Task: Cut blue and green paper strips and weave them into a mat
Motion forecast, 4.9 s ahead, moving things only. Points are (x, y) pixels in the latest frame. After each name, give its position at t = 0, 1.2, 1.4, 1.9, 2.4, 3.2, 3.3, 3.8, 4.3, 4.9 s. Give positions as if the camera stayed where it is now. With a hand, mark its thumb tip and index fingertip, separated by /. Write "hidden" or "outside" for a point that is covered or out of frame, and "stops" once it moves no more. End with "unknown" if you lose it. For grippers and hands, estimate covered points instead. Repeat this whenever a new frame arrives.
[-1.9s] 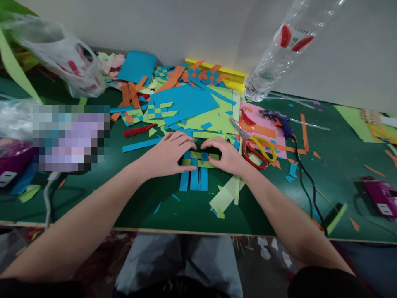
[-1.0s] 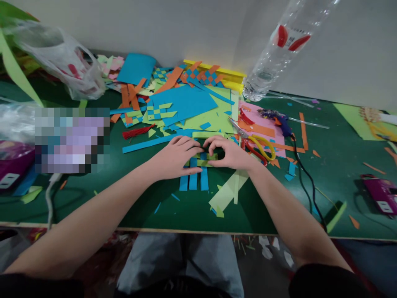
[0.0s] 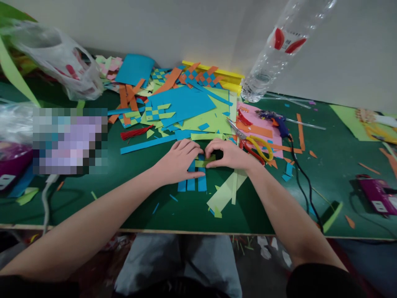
light green paper strip: (205, 137) (205, 137) (205, 137) (205, 137) (205, 137) (205, 137) (205, 137) (205, 137) (206, 131) (183, 132)
left hand: (205, 174)/(201, 154) (199, 171)/(200, 153) (199, 170)/(199, 153) (196, 164)/(195, 147) (185, 172)/(187, 152) (186, 165)/(186, 153) (185, 164)/(186, 152) (186, 161)/(187, 149) (188, 153)/(188, 143) (192, 147)/(192, 150)
right hand: (206, 168)/(208, 160) (208, 166)/(207, 160) (207, 164)/(206, 158) (206, 165)/(205, 159) (203, 169)/(203, 155) (205, 163)/(204, 154) (206, 162)/(204, 153) (219, 139)/(213, 133) (217, 137)/(215, 132) (201, 157)/(202, 144)

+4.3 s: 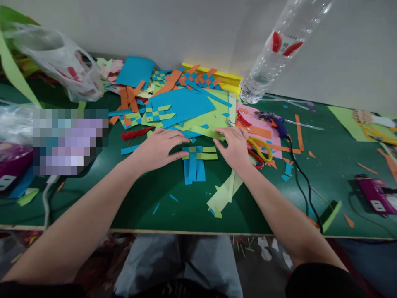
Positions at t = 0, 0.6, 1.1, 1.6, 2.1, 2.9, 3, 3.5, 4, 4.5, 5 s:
light green paper strip: (205, 132) (184, 133) (177, 142) (167, 131) (177, 142) (173, 149) (173, 149) (172, 149) (171, 149) (172, 150) (185, 143)
left hand: (188, 154)/(188, 144) (192, 148)/(192, 151) (174, 131)/(172, 134) (165, 129)/(159, 130) (173, 141)/(168, 142) (173, 147)/(167, 146) (172, 148)/(166, 146) unknown
right hand: (216, 138)/(214, 133) (201, 157)/(202, 144) (204, 151)/(199, 146) (198, 156)/(197, 146) (199, 157)/(201, 152) (198, 156)/(200, 146) (198, 157)/(199, 147) (201, 154)/(196, 150) (201, 153)/(197, 149) (203, 150)/(201, 142) (196, 155)/(193, 141)

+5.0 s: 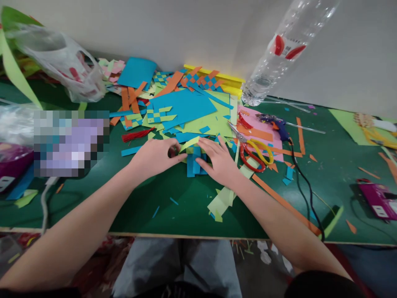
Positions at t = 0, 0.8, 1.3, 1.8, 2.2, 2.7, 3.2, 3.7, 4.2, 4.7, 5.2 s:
light green paper strip: (186, 146) (167, 151) (169, 155) (168, 156) (169, 151) (174, 155) (174, 156) (178, 154) (171, 148) (178, 154) (178, 159)
left hand: (187, 156)/(177, 154) (179, 156)/(179, 155) (187, 170)/(180, 165) (180, 165)/(178, 165) (186, 160)/(183, 153) (188, 163)/(188, 151) (188, 163)/(188, 151) (187, 159)/(187, 150) (189, 153)/(182, 152) (188, 149)/(179, 153) (179, 134)/(181, 153)
right hand: (198, 158)/(195, 144) (194, 162)/(192, 148) (195, 165)/(194, 146) (195, 165)/(194, 146) (196, 165)/(193, 147) (198, 165)/(191, 147) (195, 170)/(189, 151) (193, 173)/(190, 152) (192, 174)/(190, 159) (188, 181)/(186, 167) (188, 176)/(185, 169)

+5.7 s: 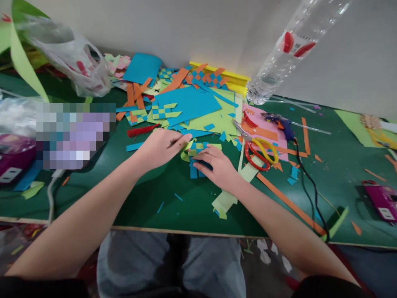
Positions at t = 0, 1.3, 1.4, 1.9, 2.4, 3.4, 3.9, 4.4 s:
light green paper strip: hidden (202, 155) (201, 150) (198, 162) (204, 163) stops
right hand: (194, 164)/(191, 161) (199, 153)/(198, 159) (199, 154)/(200, 162) (199, 153)/(197, 158) (215, 146)/(201, 157) (200, 173)/(200, 152) (200, 170)/(200, 151) (200, 169)/(200, 152)

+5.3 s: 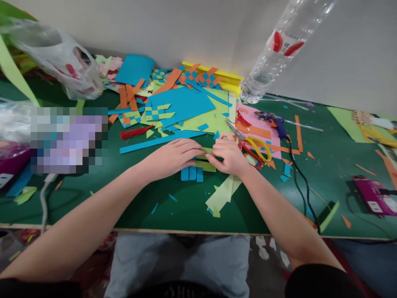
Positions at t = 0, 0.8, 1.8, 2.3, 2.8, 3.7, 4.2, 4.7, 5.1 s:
light green paper strip: (202, 166) (200, 165) (198, 165) (199, 166) (198, 167) (195, 167) stops
left hand: (197, 165)/(204, 156) (196, 172)/(194, 162) (193, 170)/(191, 165) (192, 169)/(192, 165) (192, 168)/(195, 168) (190, 170)/(191, 145) (192, 170)/(194, 146) (191, 169)/(194, 152) (192, 168)/(194, 151)
right hand: (205, 155)/(216, 164) (207, 154)/(217, 167) (196, 169)/(200, 163) (199, 154)/(206, 163) (202, 153)/(201, 163) (198, 174)/(198, 147) (201, 172)/(197, 146) (202, 172)/(197, 145) (202, 169)/(196, 146)

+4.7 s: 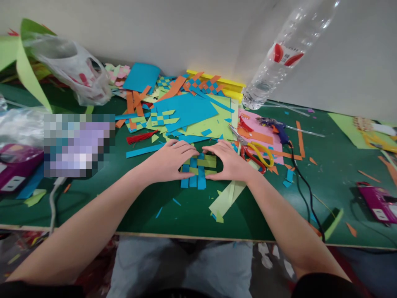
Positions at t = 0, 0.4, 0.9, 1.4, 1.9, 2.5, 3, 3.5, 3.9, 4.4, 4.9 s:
left hand: (195, 174)/(197, 157) (196, 172)/(197, 156) (184, 176)/(192, 151) (186, 178)/(193, 155) (186, 183)/(194, 162) (195, 169)/(195, 151) (193, 169)/(190, 155) (194, 171)/(189, 158) (192, 165)/(190, 156) (190, 164)/(192, 153) (191, 165)/(193, 157)
right hand: (206, 177)/(201, 150) (206, 174)/(200, 151) (204, 181)/(200, 155) (204, 177)/(199, 156) (205, 179)/(201, 163) (203, 162)/(202, 158) (201, 165)/(201, 159) (200, 166)/(201, 158) (200, 166)/(201, 158) (200, 168)/(197, 158) (203, 158)/(203, 156)

